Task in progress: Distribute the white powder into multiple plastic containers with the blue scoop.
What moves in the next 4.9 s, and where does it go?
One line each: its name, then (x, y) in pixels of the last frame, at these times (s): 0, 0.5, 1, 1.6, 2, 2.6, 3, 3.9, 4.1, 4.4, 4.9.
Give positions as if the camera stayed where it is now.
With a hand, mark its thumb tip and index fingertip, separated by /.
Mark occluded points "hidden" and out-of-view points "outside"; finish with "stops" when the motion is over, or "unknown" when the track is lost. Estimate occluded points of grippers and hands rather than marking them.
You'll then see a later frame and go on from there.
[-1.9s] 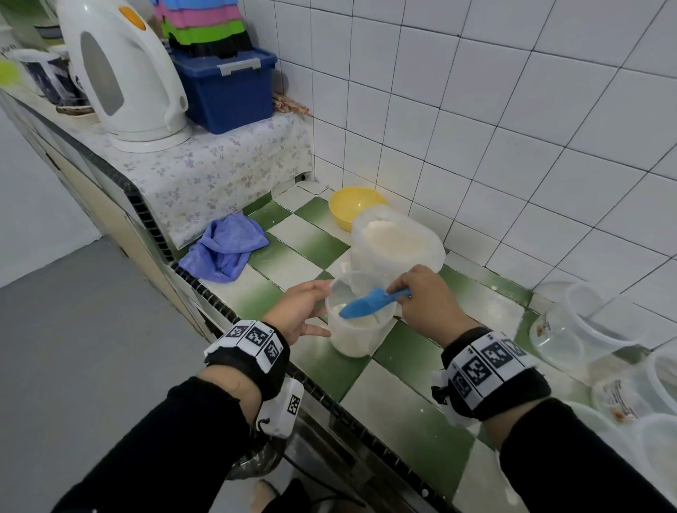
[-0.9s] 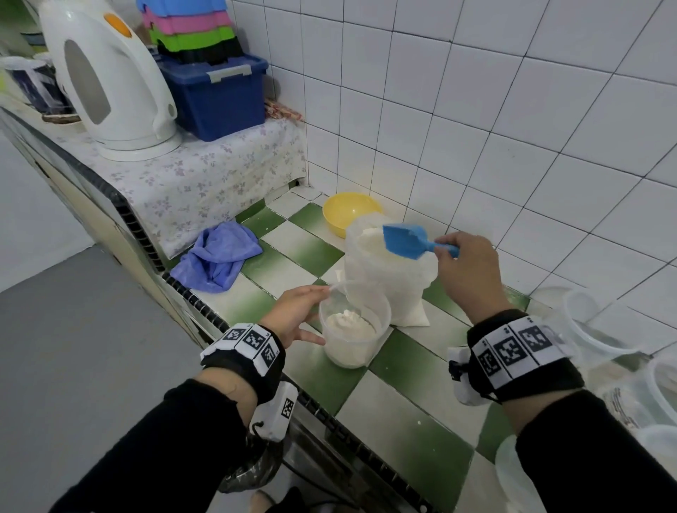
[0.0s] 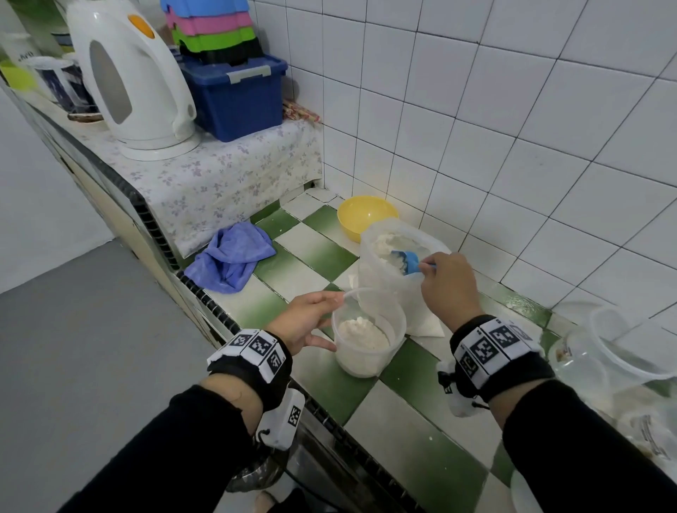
blue plastic scoop: (409, 261) (414, 267) (425, 259) (391, 315) (375, 321) (395, 268) (441, 254) (412, 263) (414, 260) (415, 255) (388, 310)
right hand: (432, 271)/(422, 270) (434, 270)/(428, 289) (461, 264)/(454, 268) (424, 304)/(418, 313) (411, 314)/(397, 307) (448, 266)/(433, 270) (476, 259)/(467, 254) (440, 263)/(434, 276) (448, 257)/(441, 267) (458, 255)/(450, 265) (429, 299)/(422, 308)

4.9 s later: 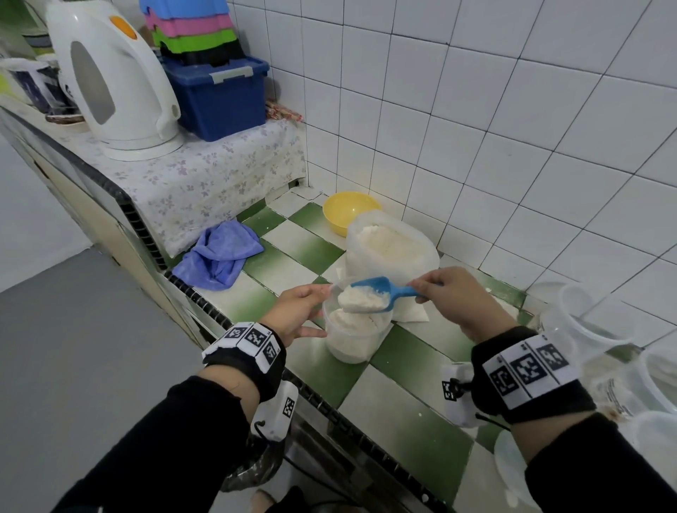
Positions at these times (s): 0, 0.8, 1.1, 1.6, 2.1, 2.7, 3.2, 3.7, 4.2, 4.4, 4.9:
blue plastic scoop: (376, 293) (370, 296) (378, 258) (418, 233) (401, 248) (402, 253) (404, 245) (385, 287) (367, 300) (368, 302) (377, 260)
right hand: (413, 281)/(407, 290) (402, 285)/(394, 287) (429, 255)/(417, 262) (452, 247)/(443, 242) (419, 254)/(416, 261) (426, 253)/(421, 265) (437, 247)/(432, 255) (426, 283)/(420, 292) (398, 300)/(385, 295) (399, 300)/(383, 288) (425, 257)/(415, 263)

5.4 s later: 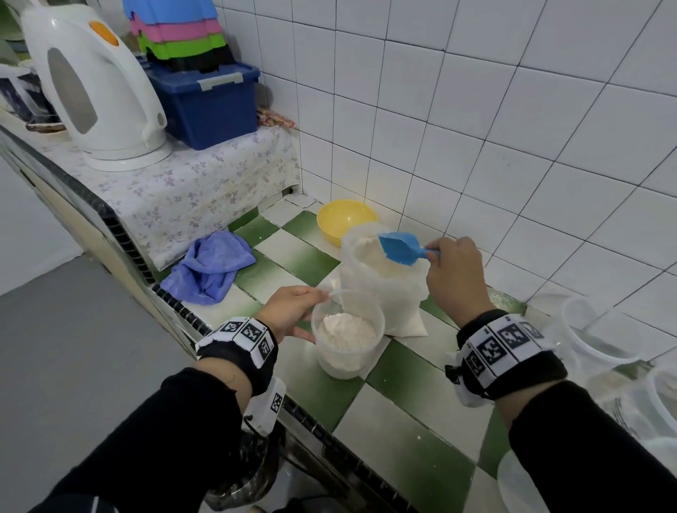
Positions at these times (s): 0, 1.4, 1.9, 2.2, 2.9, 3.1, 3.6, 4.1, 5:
blue plastic scoop: (403, 249) (398, 270) (403, 261) (383, 299) (361, 328) (362, 316) (381, 272) (408, 267) (392, 275)
right hand: (437, 258)/(429, 249) (423, 271)/(417, 285) (444, 264)/(435, 273) (426, 292)/(418, 304) (398, 316)/(381, 308) (400, 305)/(388, 304) (433, 268)/(419, 273) (439, 264)/(430, 258) (414, 273)/(413, 284)

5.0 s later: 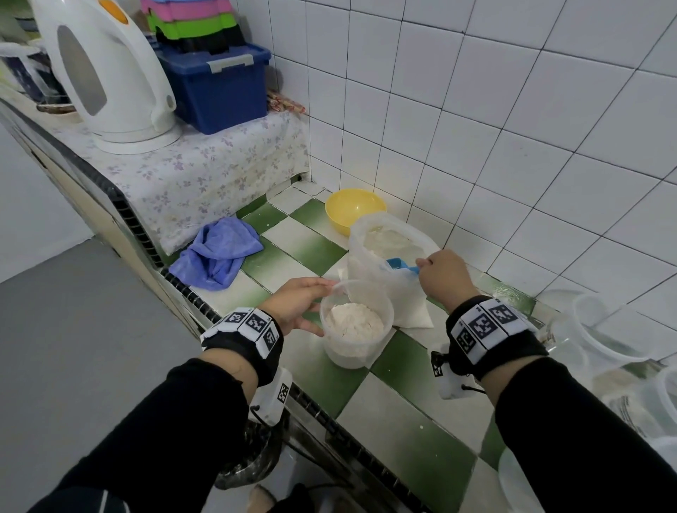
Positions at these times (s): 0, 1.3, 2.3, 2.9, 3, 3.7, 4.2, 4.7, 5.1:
blue plastic scoop: (400, 265) (385, 285) (369, 298) (376, 284) (381, 267) (422, 245) (397, 263) (398, 260) (400, 248)
right hand: (422, 264)/(421, 276) (431, 274)/(425, 290) (415, 294)/(403, 296) (432, 277)/(415, 285) (440, 266)/(422, 271) (456, 275)/(450, 265) (415, 267)/(414, 267) (425, 261)/(422, 276) (435, 251)/(429, 260)

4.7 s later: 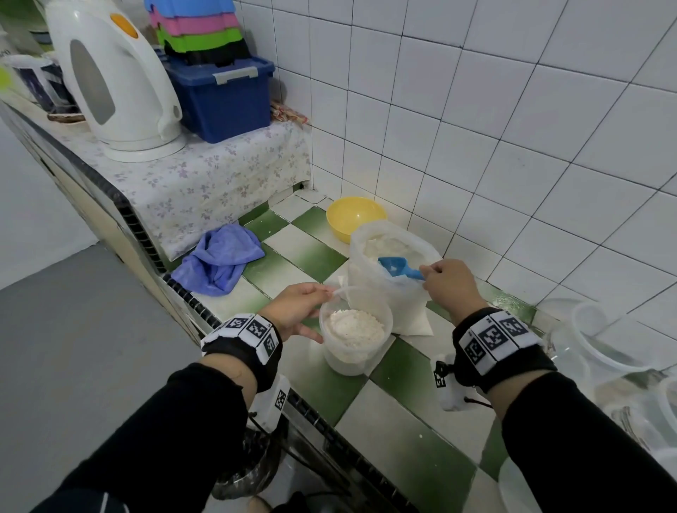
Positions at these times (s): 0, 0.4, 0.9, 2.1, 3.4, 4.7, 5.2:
blue plastic scoop: (398, 268) (399, 255) (387, 282) (367, 319) (424, 248) (411, 256) (389, 291)
right hand: (424, 268)/(422, 283) (433, 258)/(428, 267) (431, 278)/(426, 288) (399, 309)/(392, 311) (456, 265)/(451, 257) (447, 256)/(439, 271) (434, 284)/(426, 295)

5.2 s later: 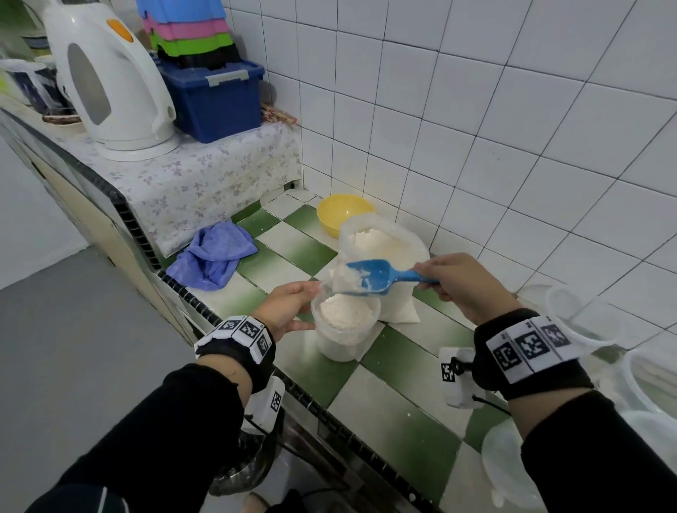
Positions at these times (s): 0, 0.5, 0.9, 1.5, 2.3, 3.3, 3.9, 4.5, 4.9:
blue plastic scoop: (376, 276) (361, 294) (365, 271) (388, 251) (393, 264) stops
clear round plastic container with powder: (345, 320) (345, 320) (345, 320) (345, 320) (343, 322) (524, 352) (539, 362) (532, 362) (532, 362)
empty clear round plastic container: (510, 462) (510, 462) (510, 462) (510, 462) (510, 462) (510, 462) (510, 462) (510, 462) (422, 383)
left hand: (321, 288)/(326, 289) (320, 292)/(326, 290) (319, 293)/(325, 290) (317, 293)/(324, 289) (317, 294)/(330, 286) (504, 329)/(510, 313) (527, 342)/(522, 327) (506, 407)/(505, 401) (413, 344)/(418, 342)
right hand: (416, 267)/(409, 278) (399, 285)/(389, 284) (411, 265)/(402, 274) (419, 253)/(411, 262) (366, 324)/(367, 319) (572, 381)/(568, 367) (575, 396)/(580, 386) (576, 437)/(591, 420) (482, 389)/(467, 387)

